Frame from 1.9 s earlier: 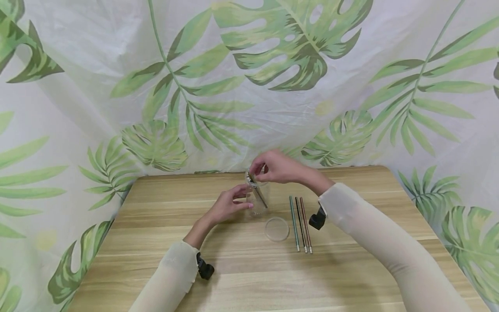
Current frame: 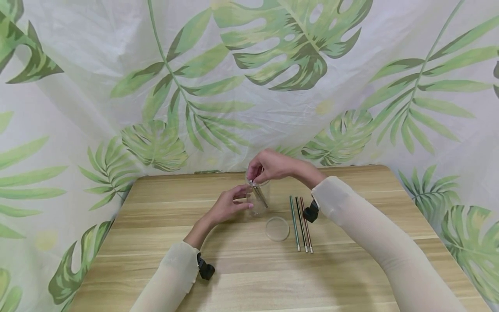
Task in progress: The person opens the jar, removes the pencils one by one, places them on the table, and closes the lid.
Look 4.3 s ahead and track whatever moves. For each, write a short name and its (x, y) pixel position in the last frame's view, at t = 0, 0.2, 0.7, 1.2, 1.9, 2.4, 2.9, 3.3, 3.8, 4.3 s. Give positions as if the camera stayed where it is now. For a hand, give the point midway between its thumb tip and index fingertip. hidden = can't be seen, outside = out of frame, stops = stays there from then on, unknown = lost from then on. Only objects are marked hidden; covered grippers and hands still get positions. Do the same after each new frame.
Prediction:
black pencil with white eraser: (259, 193) (259, 193) (259, 191) (260, 187) (259, 183) (261, 175) (265, 163) (269, 153) (281, 148) (295, 161)
right hand: (244, 183) (243, 183) (242, 180) (243, 174) (247, 165) (252, 153) (261, 135) (271, 125) (285, 118) (295, 130)

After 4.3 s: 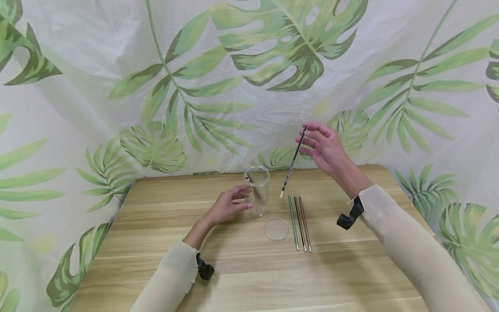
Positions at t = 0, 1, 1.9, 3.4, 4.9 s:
black pencil with white eraser: (293, 161) (312, 199) (313, 218) (309, 222) (310, 223)
right hand: (293, 130) (300, 168) (299, 190) (296, 197) (295, 193)

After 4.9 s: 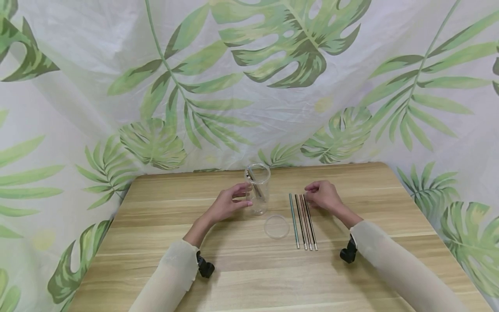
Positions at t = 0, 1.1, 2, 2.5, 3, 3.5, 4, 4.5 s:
right hand: (296, 191) (273, 169) (249, 169) (245, 176) (242, 179) (241, 180) (241, 177) (242, 173)

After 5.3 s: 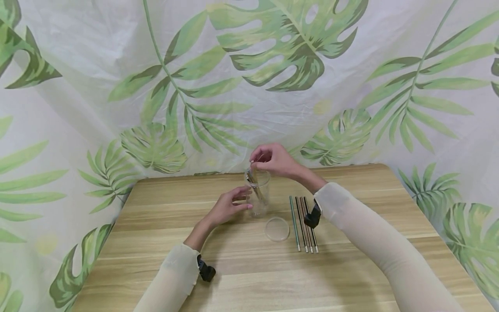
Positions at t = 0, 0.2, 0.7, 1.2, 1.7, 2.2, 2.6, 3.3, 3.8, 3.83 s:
yellow pencil: (257, 185) (257, 184) (258, 178) (263, 171) (266, 162) (277, 153) (290, 154) (309, 175) (319, 191) (319, 193)
right hand: (243, 164) (244, 163) (248, 160) (255, 150) (267, 135) (283, 126) (292, 125) (299, 143) (302, 161) (302, 162)

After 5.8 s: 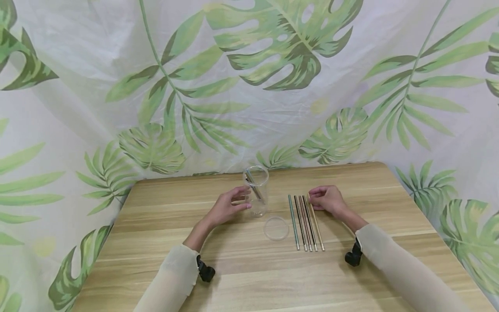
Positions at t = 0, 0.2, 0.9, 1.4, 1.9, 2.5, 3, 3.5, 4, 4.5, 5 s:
right hand: (299, 196) (299, 197) (298, 198) (298, 198) (296, 191) (276, 177) (262, 171) (248, 169) (242, 174) (241, 181) (241, 181)

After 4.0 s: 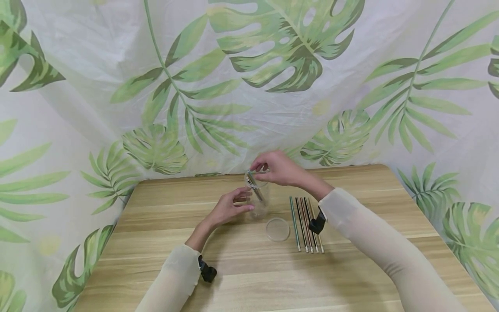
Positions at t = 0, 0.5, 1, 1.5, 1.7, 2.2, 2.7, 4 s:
right hand: (244, 175) (242, 182) (243, 182) (242, 182) (242, 181) (241, 182) (240, 179) (248, 160)

